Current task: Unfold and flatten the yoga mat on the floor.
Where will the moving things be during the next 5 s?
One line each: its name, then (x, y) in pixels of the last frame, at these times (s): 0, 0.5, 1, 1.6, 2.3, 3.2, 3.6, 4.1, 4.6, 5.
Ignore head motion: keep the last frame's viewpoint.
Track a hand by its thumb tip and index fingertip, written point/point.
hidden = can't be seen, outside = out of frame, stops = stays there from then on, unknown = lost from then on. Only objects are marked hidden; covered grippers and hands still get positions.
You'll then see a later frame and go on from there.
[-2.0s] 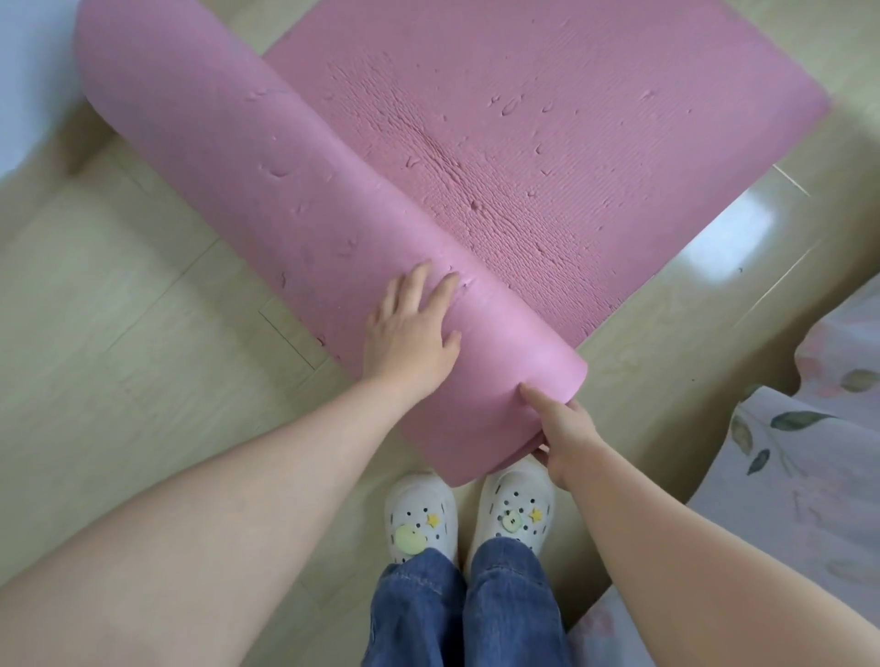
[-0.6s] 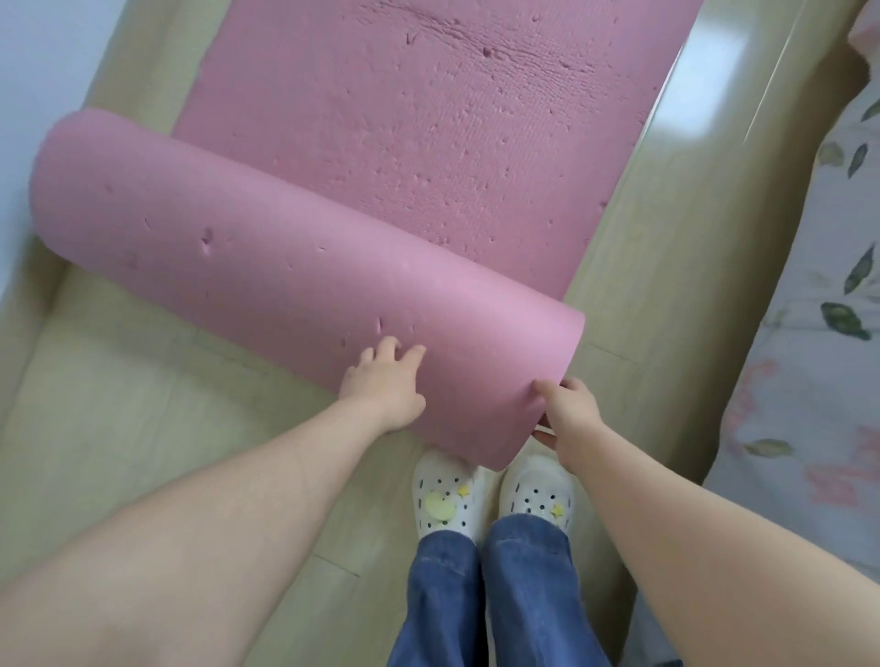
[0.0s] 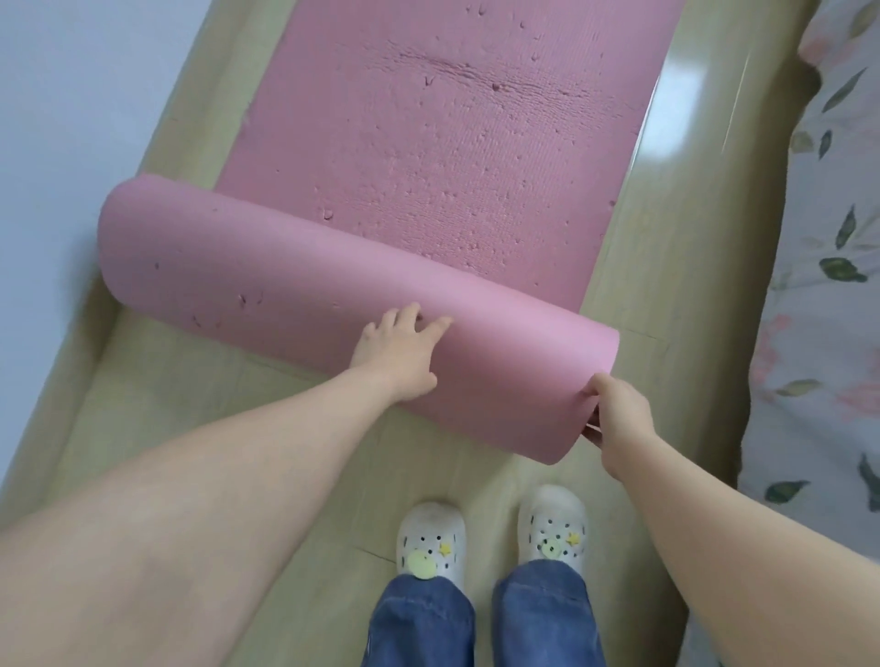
pink yoga mat: (413, 206) (387, 324) (399, 396) outside outside outside outside outside outside outside
left hand: (431, 366)/(447, 307) (411, 448)/(424, 397) (422, 499)/(397, 460) (294, 622)/(349, 523) outside outside outside/(373, 643) outside/(394, 650) outside outside
right hand: (583, 387)/(580, 389) (587, 428)/(568, 443) (562, 509)/(564, 492) outside/(451, 655) outside outside outside/(464, 652) outside/(483, 660) outside outside/(503, 666)

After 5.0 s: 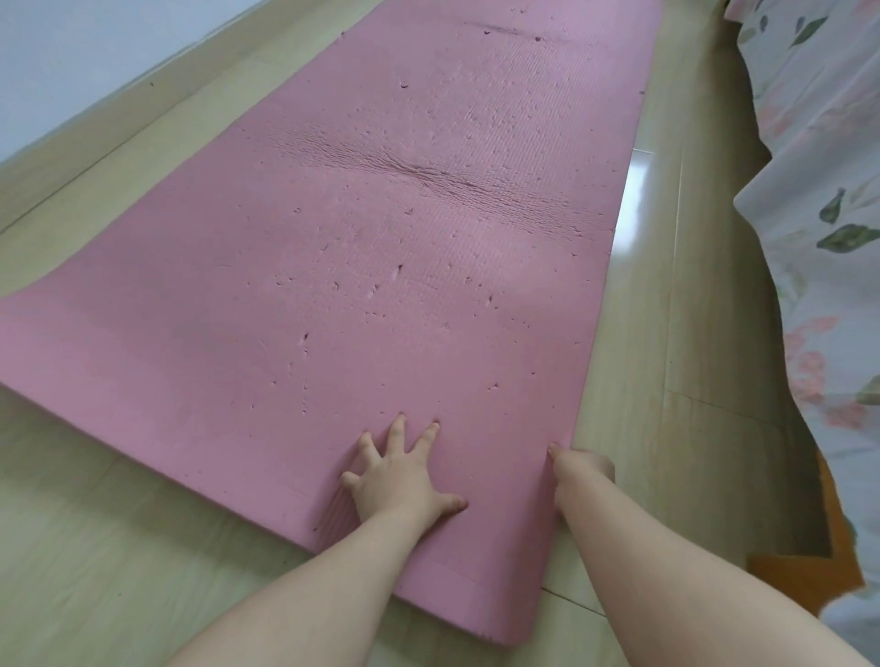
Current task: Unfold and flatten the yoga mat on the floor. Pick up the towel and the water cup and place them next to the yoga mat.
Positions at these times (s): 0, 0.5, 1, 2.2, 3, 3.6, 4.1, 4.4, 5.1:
pink yoga mat: (426, 199) (423, 210) (375, 216) hidden hidden hidden hidden hidden hidden
left hand: (467, 496)/(434, 416) (443, 492)/(408, 410) (389, 526)/(369, 422) unknown
right hand: (545, 447)/(556, 454) (538, 457)/(581, 438) (414, 504)/(465, 424) unknown

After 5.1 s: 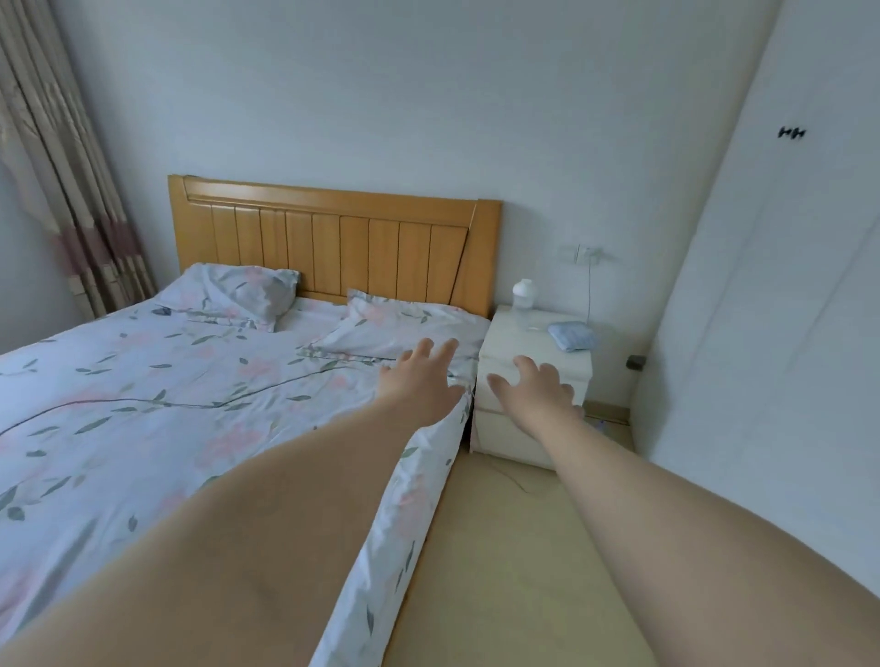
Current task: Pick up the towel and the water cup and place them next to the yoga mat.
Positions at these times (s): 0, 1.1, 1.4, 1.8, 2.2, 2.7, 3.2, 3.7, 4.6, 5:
blue striped towel: (572, 336) (572, 336) (572, 336) (572, 336) (576, 335) (573, 328) (542, 312) (498, 308) (512, 310) (510, 311)
left hand: (462, 381)/(454, 336) (538, 290)/(533, 278) (551, 300)/(547, 292) (567, 320)/(555, 318) (570, 332)/(546, 335) (571, 324)/(568, 327) (543, 298)/(538, 301) (493, 287)/(489, 274) (509, 303)/(512, 299) (510, 307)/(514, 300)
right hand: (493, 368)/(515, 356) (565, 293)/(574, 294) (576, 311)/(582, 316) (591, 334)/(591, 337) (578, 343)/(578, 345) (584, 337)/(575, 338) (556, 304)/(549, 308) (530, 294)/(526, 296) (524, 308)/(524, 303) (518, 308)/(524, 302)

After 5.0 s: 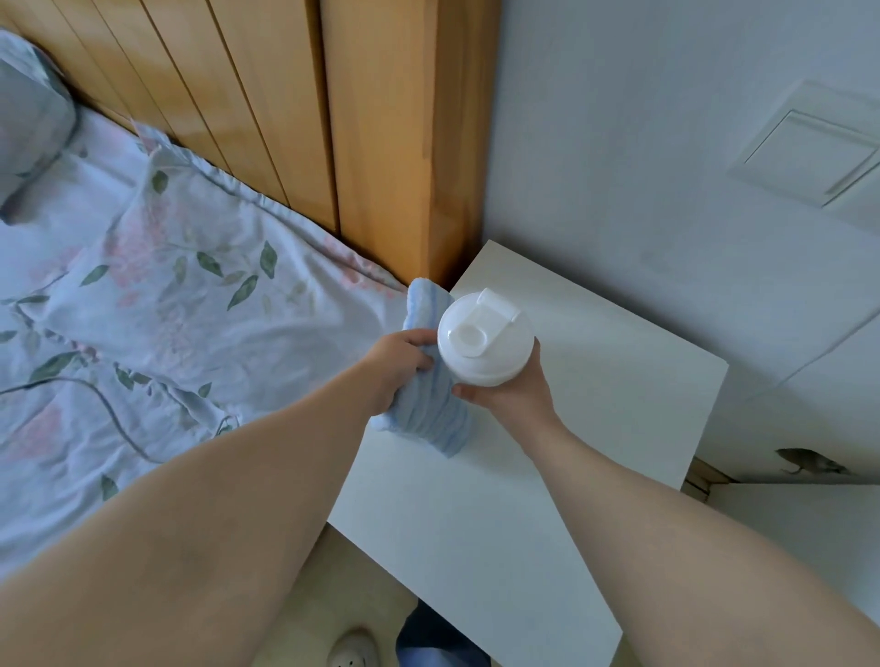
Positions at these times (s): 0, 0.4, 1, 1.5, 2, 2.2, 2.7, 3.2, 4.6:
blue striped towel: (428, 382) (418, 386) (187, 284) hidden hidden hidden hidden hidden hidden
clear water cup with white lid: (485, 352) (474, 344) (264, 177) hidden hidden hidden hidden hidden hidden
left hand: (428, 367)/(458, 338) (419, 366)/(451, 333) (162, 185)/(170, 157) unknown
right hand: (450, 391)/(503, 331) (431, 376)/(476, 323) (158, 229)/(272, 131) unknown

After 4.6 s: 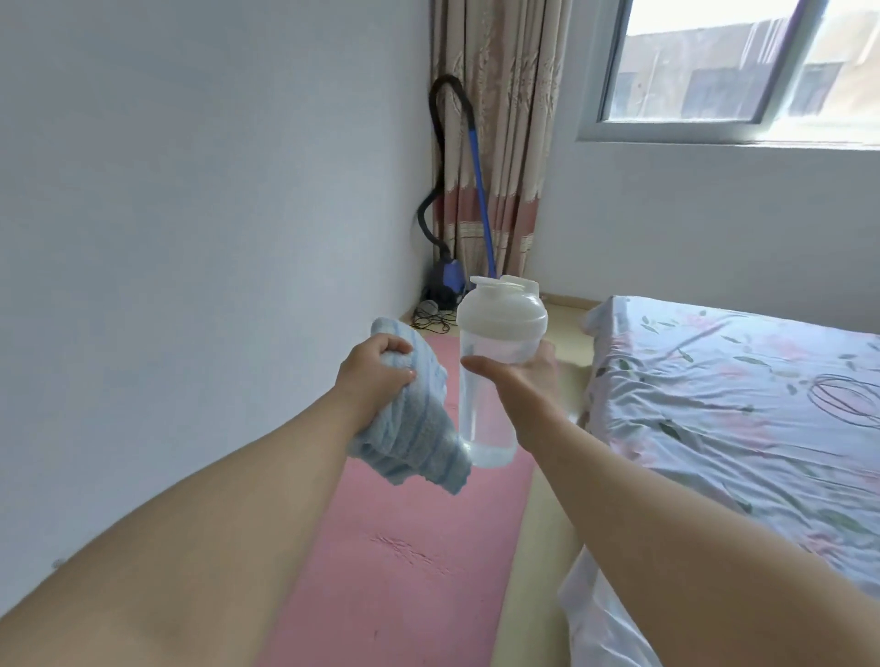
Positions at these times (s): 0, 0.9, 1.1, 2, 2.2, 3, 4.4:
blue striped towel: (410, 415) (569, 254) (574, 244) (567, 204) (565, 199) (527, 208) (501, 284)
clear water cup with white lid: (496, 371) (617, 238) (618, 231) (591, 192) (587, 186) (540, 193) (492, 271)
left hand: (412, 370)/(415, 346) (571, 232)/(573, 223) (575, 223)/(576, 215) (564, 191)/(564, 188) (560, 188)/(559, 185) (521, 200)/(517, 199) (496, 283)/(492, 283)
right hand: (466, 354)/(513, 339) (602, 227)/(626, 226) (604, 221)/(626, 220) (583, 187)/(595, 186) (578, 182)/(589, 181) (534, 190)/(538, 190) (493, 272)/(484, 270)

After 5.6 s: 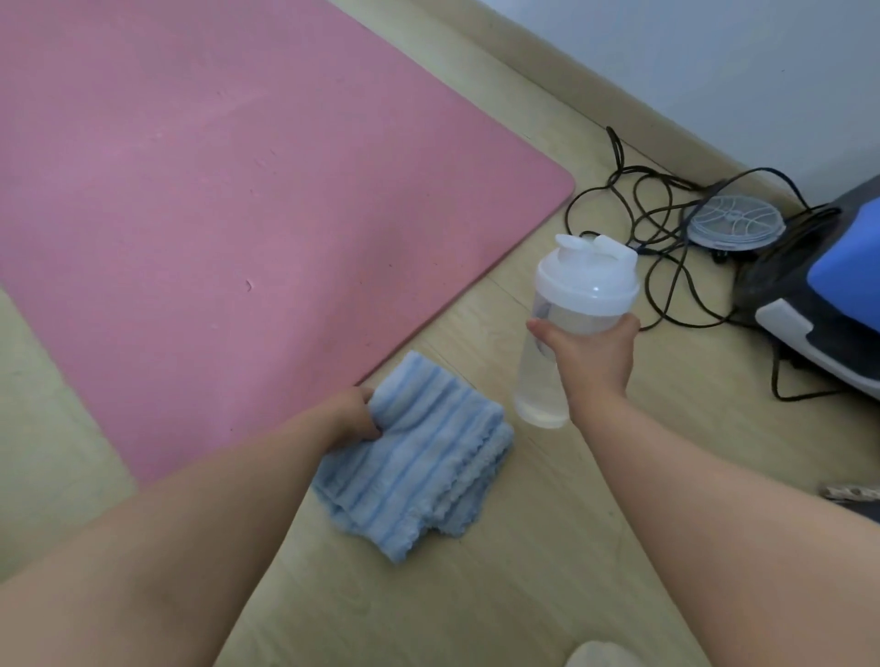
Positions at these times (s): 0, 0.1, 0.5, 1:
blue striped towel: (415, 454) (418, 456) (427, 460) (437, 460)
clear water cup with white lid: (571, 330) (572, 327) (588, 293) (571, 290)
left hand: (377, 432)/(382, 406) (379, 432)/(381, 407) (436, 402)/(448, 363) (430, 392)/(438, 355)
right hand: (532, 318)/(599, 306) (531, 315)/(599, 304) (546, 288)/(617, 277) (528, 301)/(596, 278)

